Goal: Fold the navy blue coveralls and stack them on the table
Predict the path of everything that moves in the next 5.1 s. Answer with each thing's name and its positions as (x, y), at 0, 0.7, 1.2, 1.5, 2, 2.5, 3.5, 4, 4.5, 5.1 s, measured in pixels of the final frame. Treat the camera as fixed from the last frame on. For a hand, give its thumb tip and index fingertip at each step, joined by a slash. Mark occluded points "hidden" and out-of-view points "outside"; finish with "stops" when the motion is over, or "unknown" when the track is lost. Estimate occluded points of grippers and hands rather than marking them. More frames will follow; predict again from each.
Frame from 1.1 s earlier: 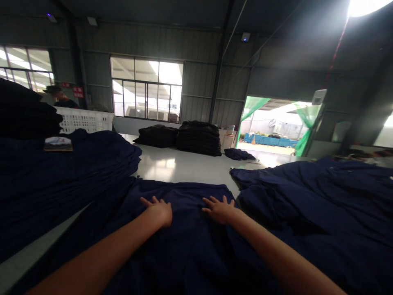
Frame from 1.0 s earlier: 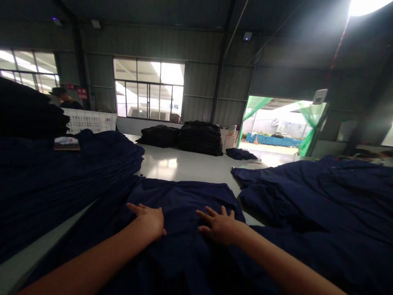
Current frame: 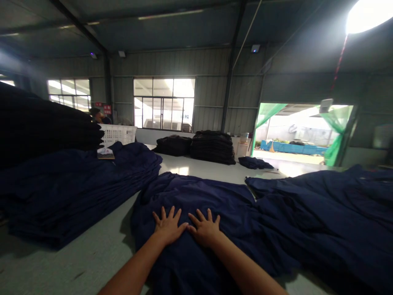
navy blue coveralls: (193, 234) (192, 231) (192, 233) (198, 234) (207, 237) (206, 237) (196, 237) stops
left hand: (187, 223)/(180, 210) (149, 209)/(145, 199) (155, 204)/(157, 202) (176, 215)/(187, 205) (187, 240)/(202, 231) (187, 224)/(196, 217) (170, 211)/(171, 215) (156, 223)/(172, 203) (169, 223)/(174, 217) (188, 232)/(184, 214)
right hand: (186, 223)/(189, 213) (192, 226)/(192, 215) (193, 222)/(193, 209) (208, 197)/(210, 189) (215, 204)/(211, 201) (223, 220)/(219, 195) (225, 221)/(216, 203) (237, 203)/(224, 193) (240, 215)/(236, 211) (218, 218)/(218, 210)

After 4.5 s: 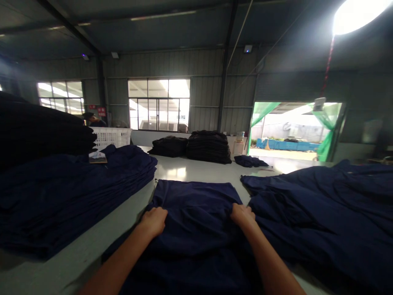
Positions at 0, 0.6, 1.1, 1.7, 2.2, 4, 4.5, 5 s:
navy blue coveralls: (193, 239) (194, 238) (187, 241) (180, 233) (181, 229) (187, 233) (183, 234) (187, 236)
left hand: (163, 226)/(168, 220) (183, 234)/(179, 216) (171, 224)/(167, 211) (220, 263)/(221, 234) (242, 259)/(254, 240) (169, 190)/(164, 188) (150, 192)/(147, 182) (171, 215)/(170, 210)
right hand: (233, 214)/(231, 210) (212, 218)/(213, 210) (208, 225)/(208, 213) (253, 244)/(241, 220) (288, 248)/(276, 232) (249, 224)/(244, 219) (255, 235)/(231, 219) (244, 227)/(240, 218)

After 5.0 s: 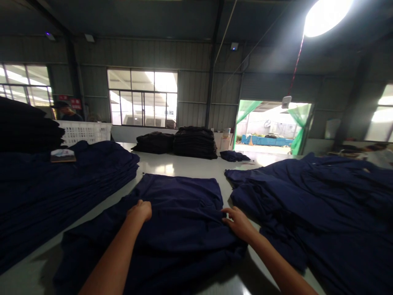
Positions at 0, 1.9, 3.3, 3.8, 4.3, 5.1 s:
navy blue coveralls: (169, 234) (170, 228) (175, 231) (180, 232) (179, 223) (182, 224)
left hand: (152, 215)/(152, 209) (181, 215)/(174, 201) (128, 281)/(162, 249) (145, 283)/(170, 255) (145, 219)/(152, 216) (161, 241)/(170, 225)
right hand: (225, 219)/(221, 211) (211, 221)/(205, 206) (223, 260)/(200, 249) (216, 248)/(205, 247) (227, 222)/(224, 220) (215, 223)/(217, 211)

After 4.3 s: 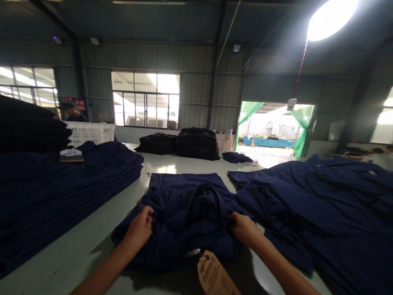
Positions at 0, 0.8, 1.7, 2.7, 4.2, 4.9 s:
navy blue coveralls: (184, 223) (188, 224) (189, 225) (186, 225) (187, 223) (188, 215)
left hand: (151, 218)/(158, 216) (167, 240)/(176, 224) (147, 231)/(159, 221) (143, 249)/(160, 242) (124, 283)/(160, 238) (147, 224)/(151, 228)
right hand: (232, 223)/(228, 220) (220, 223)/(221, 211) (233, 225)/(224, 214) (238, 244)/(228, 243) (234, 231)/(217, 225) (243, 214)/(232, 213)

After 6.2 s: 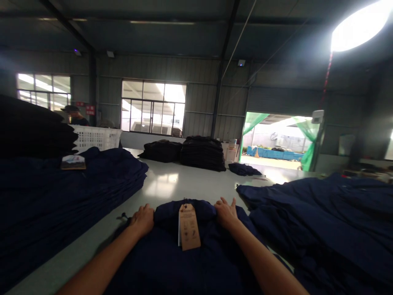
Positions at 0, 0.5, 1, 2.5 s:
navy blue coveralls: (187, 252) (189, 252) (191, 275) (191, 268)
left hand: (150, 217)/(153, 217) (150, 217)/(152, 217) (150, 231)/(158, 221) (192, 208)/(191, 215)
right hand: (219, 211)/(213, 211) (220, 215)/(218, 217) (229, 229)/(221, 220) (201, 211)/(197, 213)

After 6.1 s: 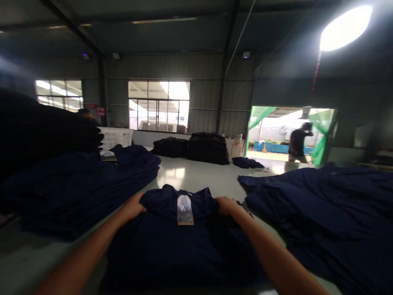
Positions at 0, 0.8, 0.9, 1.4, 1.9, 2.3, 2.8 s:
navy blue coveralls: (184, 242) (92, 156) (87, 163) (91, 172) (84, 168) (81, 169) (81, 169)
left hand: (143, 210)/(151, 201) (55, 144)/(42, 138) (50, 151)/(25, 148) (84, 167)/(84, 167) (84, 172)/(81, 172) (136, 186)/(141, 180) (219, 207)/(223, 205)
right hand: (220, 207)/(214, 202) (144, 130)/(144, 131) (133, 133)/(133, 128) (125, 162)/(126, 161) unknown

